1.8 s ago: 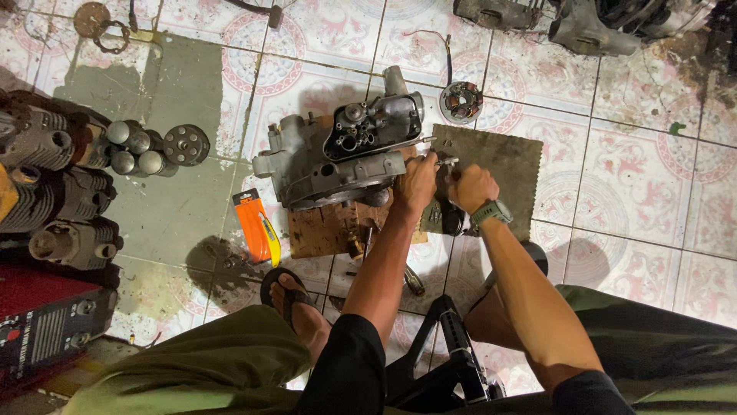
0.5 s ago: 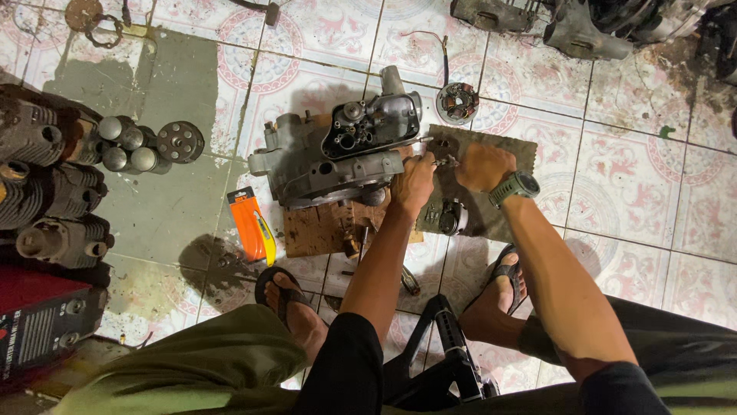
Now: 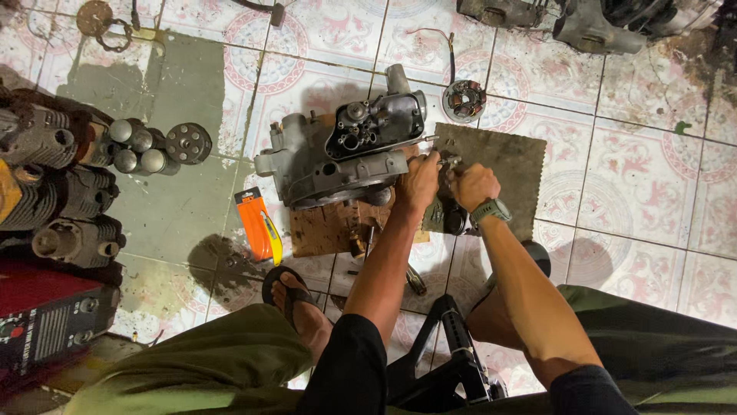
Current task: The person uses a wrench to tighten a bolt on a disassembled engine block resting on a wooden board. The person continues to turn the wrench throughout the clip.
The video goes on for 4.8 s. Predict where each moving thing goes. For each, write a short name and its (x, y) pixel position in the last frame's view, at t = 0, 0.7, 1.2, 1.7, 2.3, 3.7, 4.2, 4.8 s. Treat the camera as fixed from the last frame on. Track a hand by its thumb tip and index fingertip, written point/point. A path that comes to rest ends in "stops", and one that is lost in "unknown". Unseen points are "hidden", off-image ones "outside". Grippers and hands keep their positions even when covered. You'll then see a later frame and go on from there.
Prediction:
metal wrench: (454, 169) (468, 165) (456, 168) (451, 169) (467, 165) (453, 167) (471, 166) (461, 163)
right hand: (448, 177)/(463, 181) (476, 172)/(488, 184) (456, 182)/(477, 174) (450, 187)/(463, 189) (475, 176)/(483, 181) (455, 181)/(460, 178) (477, 182)/(488, 175) (467, 170)/(475, 171)

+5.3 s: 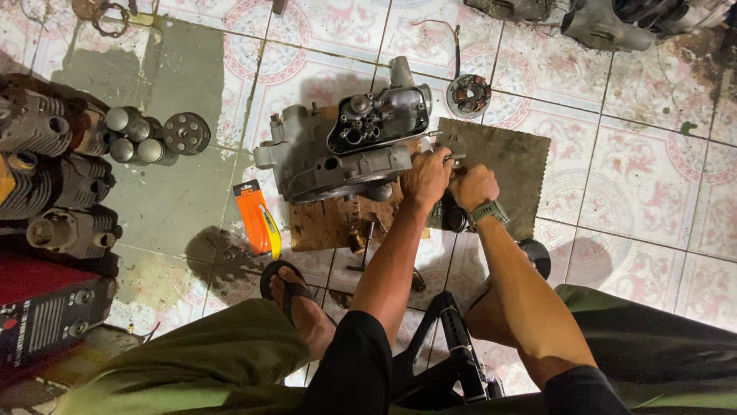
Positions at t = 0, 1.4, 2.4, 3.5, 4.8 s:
metal wrench: (457, 167) (461, 163) (468, 160) (476, 169) (461, 168)
right hand: (460, 181)/(473, 178) (466, 178)/(475, 178) (483, 160)/(481, 163) (487, 186)/(485, 178) (464, 182)/(474, 181)

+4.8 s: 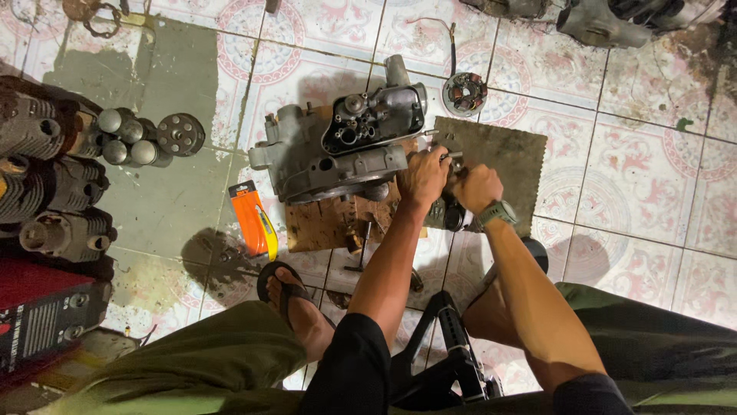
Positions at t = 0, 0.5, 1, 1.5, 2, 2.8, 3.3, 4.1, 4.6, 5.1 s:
right hand: (461, 181)/(471, 181) (481, 177)/(482, 174) (466, 177)/(478, 175) (456, 184)/(462, 176) (474, 174)/(476, 171) (454, 171)/(457, 165) (471, 184)/(476, 178) (460, 179)/(476, 178) (465, 190)/(474, 178) (479, 162)/(478, 161)

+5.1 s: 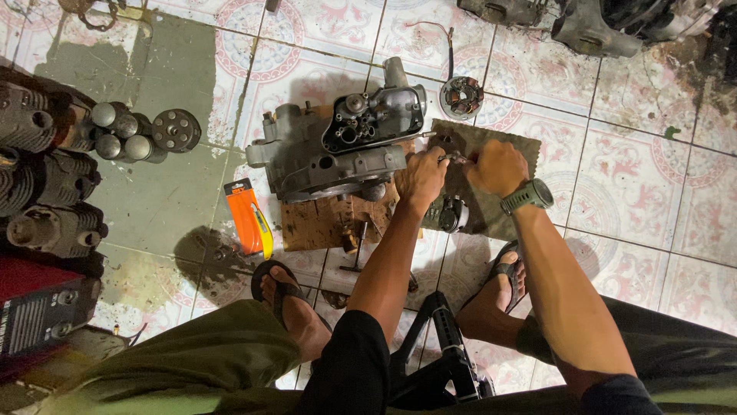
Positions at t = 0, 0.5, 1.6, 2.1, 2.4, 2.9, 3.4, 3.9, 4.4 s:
right hand: (475, 163)/(474, 163) (457, 182)/(472, 179) (469, 164)/(472, 167) (457, 183)/(471, 181) (453, 181)/(460, 179) (476, 175)/(486, 172) (471, 157)/(479, 160) (451, 179)/(460, 171) (473, 157)/(468, 165)

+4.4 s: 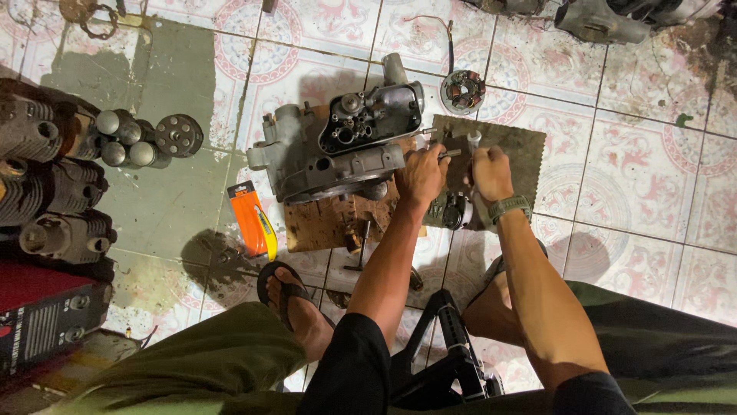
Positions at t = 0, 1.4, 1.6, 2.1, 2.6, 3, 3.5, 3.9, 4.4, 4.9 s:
metal wrench: (473, 150) (456, 159) (463, 165) (464, 159) (454, 160) (461, 166) (468, 162) (460, 161) (456, 166) (467, 163)
right hand: (474, 153)/(470, 161) (452, 165)/(458, 165) (463, 179)/(467, 177) (469, 163)/(471, 164) (458, 176)/(469, 172) (457, 183)/(466, 176) (479, 169)/(480, 169) (468, 170)/(479, 171) (454, 178)/(468, 177) (474, 175)/(476, 171)

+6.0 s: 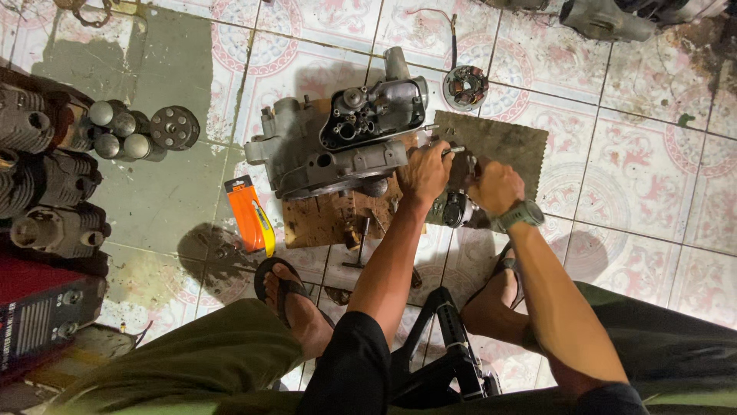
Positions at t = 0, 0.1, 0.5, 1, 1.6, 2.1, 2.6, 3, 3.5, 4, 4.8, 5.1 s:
metal wrench: (472, 165) (474, 162) (467, 157) (458, 158) (468, 165) (466, 157) (460, 155) (453, 159) (474, 163) (460, 157) (463, 161) (467, 161)
right hand: (475, 183)/(480, 177) (482, 185)/(488, 176) (474, 164)/(483, 170) (470, 160)/(473, 166) (471, 182)/(477, 177) (475, 155)/(481, 162) (468, 159)/(471, 165) (454, 173)/(464, 174) (472, 188)/(486, 180) (465, 159)/(477, 170) (469, 173)/(473, 179) (474, 181)/(480, 184)

